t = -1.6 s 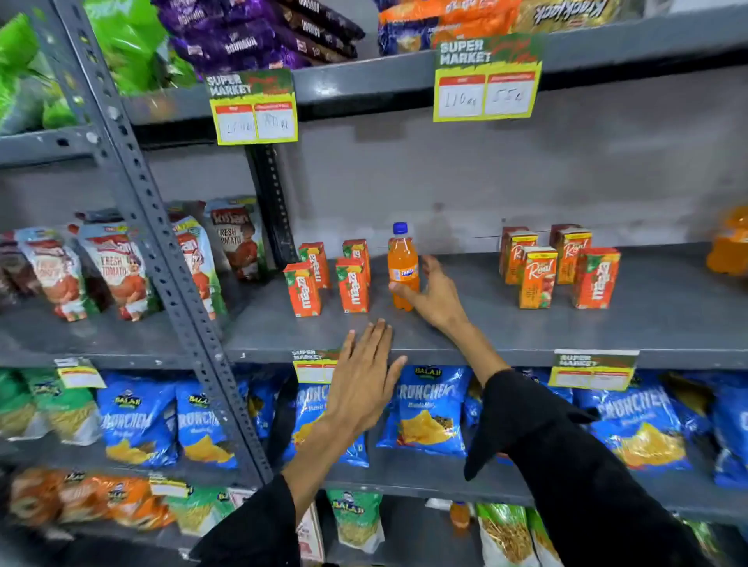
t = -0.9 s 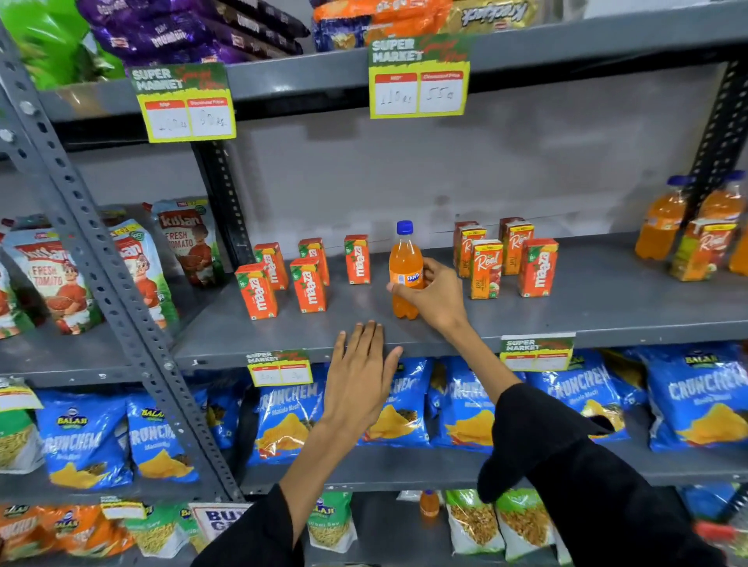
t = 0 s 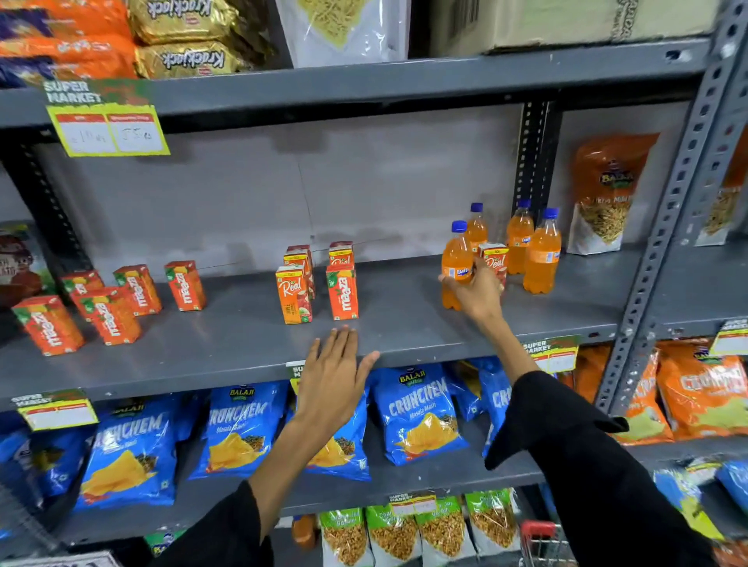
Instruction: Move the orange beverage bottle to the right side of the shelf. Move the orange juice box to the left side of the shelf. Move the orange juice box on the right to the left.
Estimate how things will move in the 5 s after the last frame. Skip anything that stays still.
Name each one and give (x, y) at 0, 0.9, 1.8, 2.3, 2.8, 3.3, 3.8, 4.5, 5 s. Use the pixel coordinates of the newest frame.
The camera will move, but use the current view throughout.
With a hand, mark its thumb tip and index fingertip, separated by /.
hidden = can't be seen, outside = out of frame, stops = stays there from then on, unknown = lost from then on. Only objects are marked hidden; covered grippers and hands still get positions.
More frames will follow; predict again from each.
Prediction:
orange Maaza juice box: (342, 292) (342, 292) (328, 304) (189, 308) (173, 307) (160, 310) stops
orange Real juice box: (494, 264) (494, 264) (494, 264) (494, 264) (494, 264) (494, 264) (494, 264) (491, 266) (454, 288)
left hand: (372, 350)/(350, 333) (342, 354)/(322, 336) (270, 369)/(252, 353) (148, 382)/(141, 363) (143, 384)/(135, 362) (149, 379)/(142, 359) (336, 358)/(314, 342) (380, 351)/(353, 336) (362, 355)/(339, 341)
right hand: (441, 277)/(456, 265) (385, 311)/(407, 296) (300, 318)/(324, 309) (147, 326)/(177, 317) (135, 322)/(162, 315) (138, 313)/(194, 293) (380, 287)/(394, 283) (474, 284)/(496, 270) (433, 303)/(457, 287)

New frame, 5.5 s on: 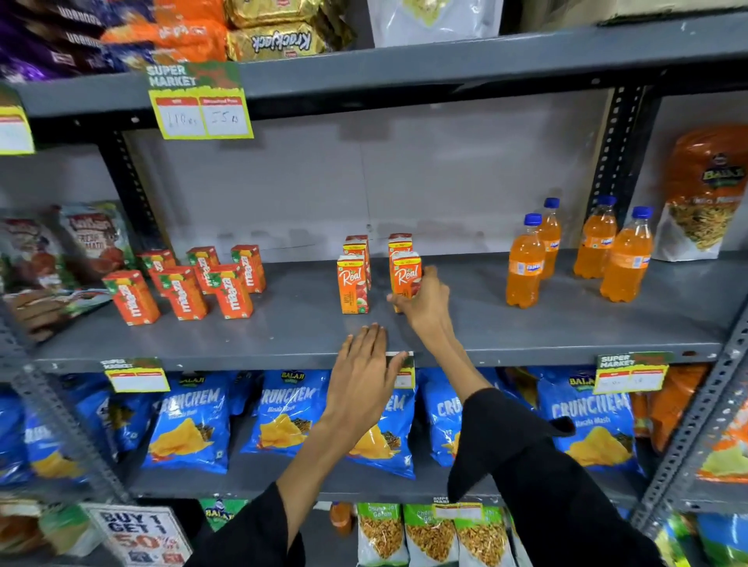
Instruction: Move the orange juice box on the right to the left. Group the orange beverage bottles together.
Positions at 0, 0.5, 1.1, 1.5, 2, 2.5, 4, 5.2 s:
left hand: (401, 351)/(380, 327) (391, 349)/(374, 322) (223, 339)/(219, 319) (185, 309)/(154, 301) (195, 304)/(164, 300) (199, 307)/(165, 302) (370, 303)/(337, 293) (546, 289)/(518, 277)
right hand: (388, 298)/(416, 281) (388, 298)/(419, 275) (255, 311)/(271, 302) (211, 309)/(255, 292) (206, 307)/(251, 290) (197, 309)/(247, 291) (380, 306)/(419, 288) (611, 287)/(627, 276)

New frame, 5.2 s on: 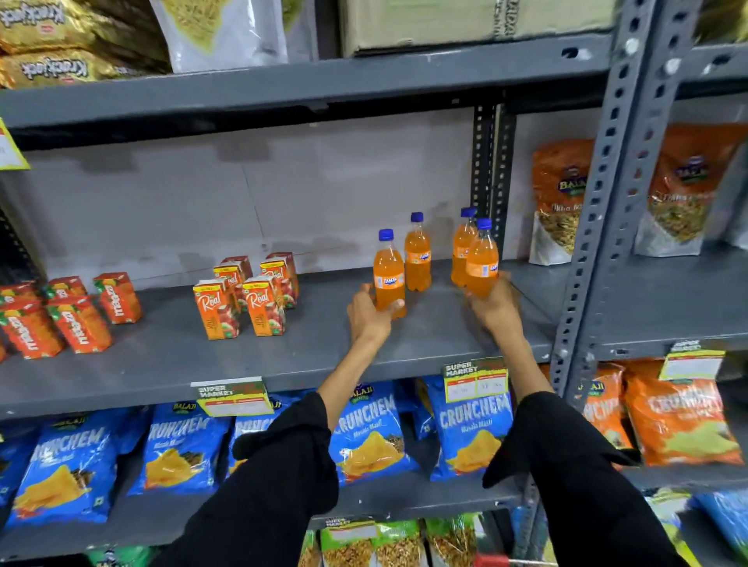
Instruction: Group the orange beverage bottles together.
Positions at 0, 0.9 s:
orange soda bottle with blue cap: (389, 276) (424, 272)
left hand: (405, 302)/(383, 291) (444, 299)/(418, 285)

